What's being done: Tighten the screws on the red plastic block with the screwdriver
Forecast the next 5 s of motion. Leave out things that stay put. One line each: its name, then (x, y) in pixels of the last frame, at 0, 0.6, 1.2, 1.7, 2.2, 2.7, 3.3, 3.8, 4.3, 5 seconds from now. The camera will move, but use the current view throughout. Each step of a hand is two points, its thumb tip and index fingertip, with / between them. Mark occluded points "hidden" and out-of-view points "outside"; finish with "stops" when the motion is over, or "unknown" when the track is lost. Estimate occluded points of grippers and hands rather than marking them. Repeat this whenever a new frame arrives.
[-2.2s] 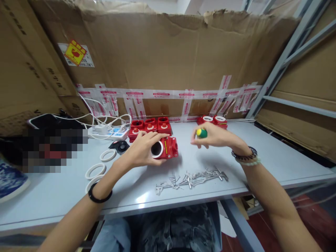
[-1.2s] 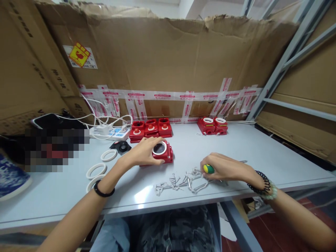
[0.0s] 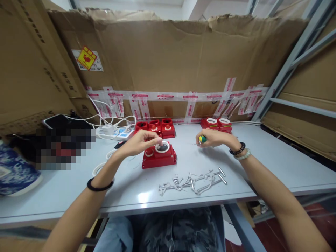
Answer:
red plastic block with white ring: (160, 155) (160, 155) (160, 155) (160, 155) (160, 155) (160, 155) (160, 155) (161, 155) (163, 141) (162, 140)
green and yellow screwdriver: (203, 140) (213, 126) (199, 133) (199, 133) (199, 141) (201, 137) (200, 139) (206, 130) (205, 133) (203, 134)
white cord with metal pin: (193, 145) (195, 154) stops
left hand: (162, 140)/(160, 146) (169, 143)/(170, 141) (174, 147)/(174, 144) (173, 145)/(174, 143) (172, 144)/(174, 143) (172, 144)/(173, 141) (172, 146)/(174, 144) (169, 164)/(171, 140) (167, 151)/(165, 129) (167, 150)/(165, 129)
right hand: (201, 147)/(200, 146) (201, 123)/(199, 124) (209, 115)/(208, 124) (209, 117)/(208, 126) (204, 133)/(207, 139) (212, 126)/(210, 132) (207, 129)/(207, 135) (213, 117)/(214, 123) (213, 121)/(214, 126) (210, 123)/(217, 122)

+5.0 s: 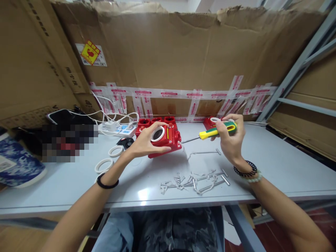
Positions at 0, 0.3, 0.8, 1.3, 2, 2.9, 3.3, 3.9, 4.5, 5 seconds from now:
green and yellow screwdriver: (208, 134) (203, 132) (207, 134) (205, 135) (204, 136) (200, 135) (200, 135) (206, 132) (208, 132) (204, 136)
right hand: (216, 122)/(223, 122) (213, 127)/(212, 124) (215, 121)/(216, 127) (212, 122)/(217, 135) (207, 128)/(212, 134) (205, 137)/(207, 132) (204, 126)/(213, 138) (213, 122)/(219, 131) (215, 121)/(220, 131) (211, 123)/(215, 134)

